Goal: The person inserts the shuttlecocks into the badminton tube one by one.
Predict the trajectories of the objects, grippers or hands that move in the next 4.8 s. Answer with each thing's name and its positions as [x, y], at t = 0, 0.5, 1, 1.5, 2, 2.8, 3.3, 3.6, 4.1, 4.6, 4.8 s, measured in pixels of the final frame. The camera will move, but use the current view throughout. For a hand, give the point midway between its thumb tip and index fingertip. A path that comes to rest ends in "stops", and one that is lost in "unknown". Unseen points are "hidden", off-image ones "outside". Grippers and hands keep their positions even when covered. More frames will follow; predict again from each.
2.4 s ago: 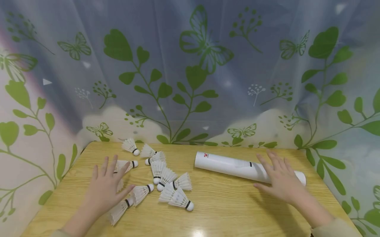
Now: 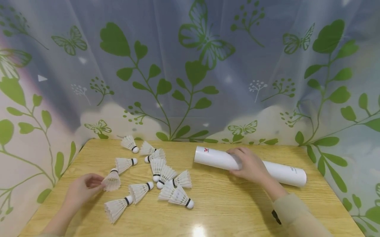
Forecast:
white badminton tube: [249, 167] [242, 160] [238, 156] [238, 158] stops
white shuttlecock: [112, 180] [108, 181] [102, 177] [114, 162] [137, 152] [166, 140] [183, 143] [189, 145] [190, 149] stops
left hand: [110, 179] [104, 177] [99, 168] [111, 155] [132, 146] [159, 134] [174, 137] [181, 140] [187, 144] stops

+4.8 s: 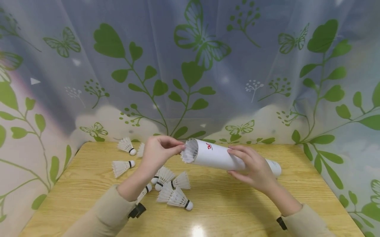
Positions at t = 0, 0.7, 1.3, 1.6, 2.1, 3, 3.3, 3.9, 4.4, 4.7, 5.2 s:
white shuttlecock: [117, 212] [117, 212] [117, 212] [117, 212] [117, 212] [113, 210] [113, 202] [115, 171] [135, 151] [153, 145] [172, 144]
left hand: [185, 145] [165, 143] [127, 162] [115, 178] [108, 199] [113, 198] [110, 190] [111, 162] [131, 144] [147, 137] [165, 134]

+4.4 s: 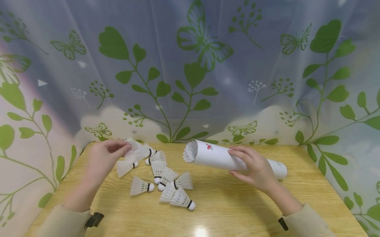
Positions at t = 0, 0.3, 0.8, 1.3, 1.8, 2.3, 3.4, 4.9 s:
white shuttlecock: [138, 151] [155, 145] [174, 145] [184, 150] [188, 152] [188, 154] [191, 151] [191, 152]
left hand: [134, 144] [150, 137] [168, 135] [182, 139] [188, 144] [189, 145] [153, 142] [121, 167]

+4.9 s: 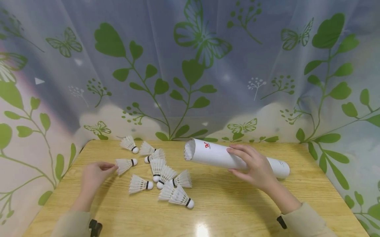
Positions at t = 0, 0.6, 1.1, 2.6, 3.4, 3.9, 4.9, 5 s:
white shuttlecock: [125, 165] [126, 165] [127, 166] [136, 150] [171, 143] [183, 147] [187, 148] [187, 148]
left hand: [120, 165] [121, 166] [122, 165] [134, 148] [169, 142] [180, 146] [191, 150] [192, 150]

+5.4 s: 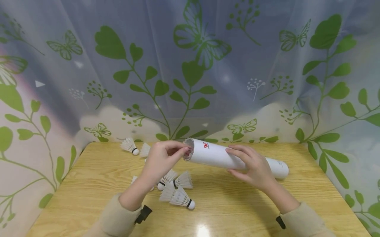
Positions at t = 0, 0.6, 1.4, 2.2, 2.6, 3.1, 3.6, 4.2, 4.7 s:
white shuttlecock: [135, 181] [135, 181] [135, 181] [146, 185] [145, 185] [141, 173] [155, 155] [165, 143] [176, 144]
left hand: [188, 148] [158, 144] [131, 174] [136, 186] [136, 185] [131, 174] [142, 154] [153, 142] [163, 145]

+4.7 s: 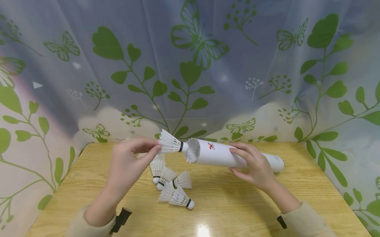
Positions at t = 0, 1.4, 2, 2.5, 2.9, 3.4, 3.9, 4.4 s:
white shuttlecock: [172, 144] [188, 148] [189, 149] [189, 149] stops
left hand: [162, 145] [185, 150] [189, 153] [193, 155] [192, 153] [168, 146] [141, 139] [128, 142]

